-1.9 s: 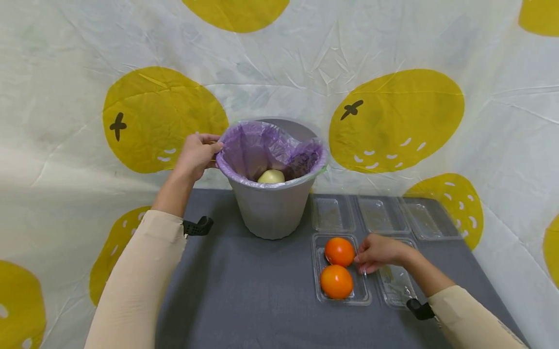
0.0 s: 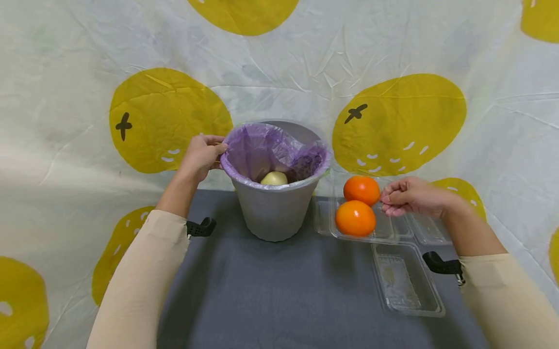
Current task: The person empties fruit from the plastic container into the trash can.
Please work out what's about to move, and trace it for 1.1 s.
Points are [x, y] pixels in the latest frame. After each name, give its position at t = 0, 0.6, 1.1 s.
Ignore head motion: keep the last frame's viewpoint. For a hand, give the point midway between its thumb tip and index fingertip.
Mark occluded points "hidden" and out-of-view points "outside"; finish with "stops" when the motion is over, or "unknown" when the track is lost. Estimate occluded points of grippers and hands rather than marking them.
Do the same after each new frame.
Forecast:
clear plastic container: [362, 207] [373, 172] [355, 134]
orange fruit: [355, 218] [363, 181] [347, 140]
orange fruit: [362, 191] [371, 154] [364, 116]
right hand: [389, 203] [401, 168] [391, 130]

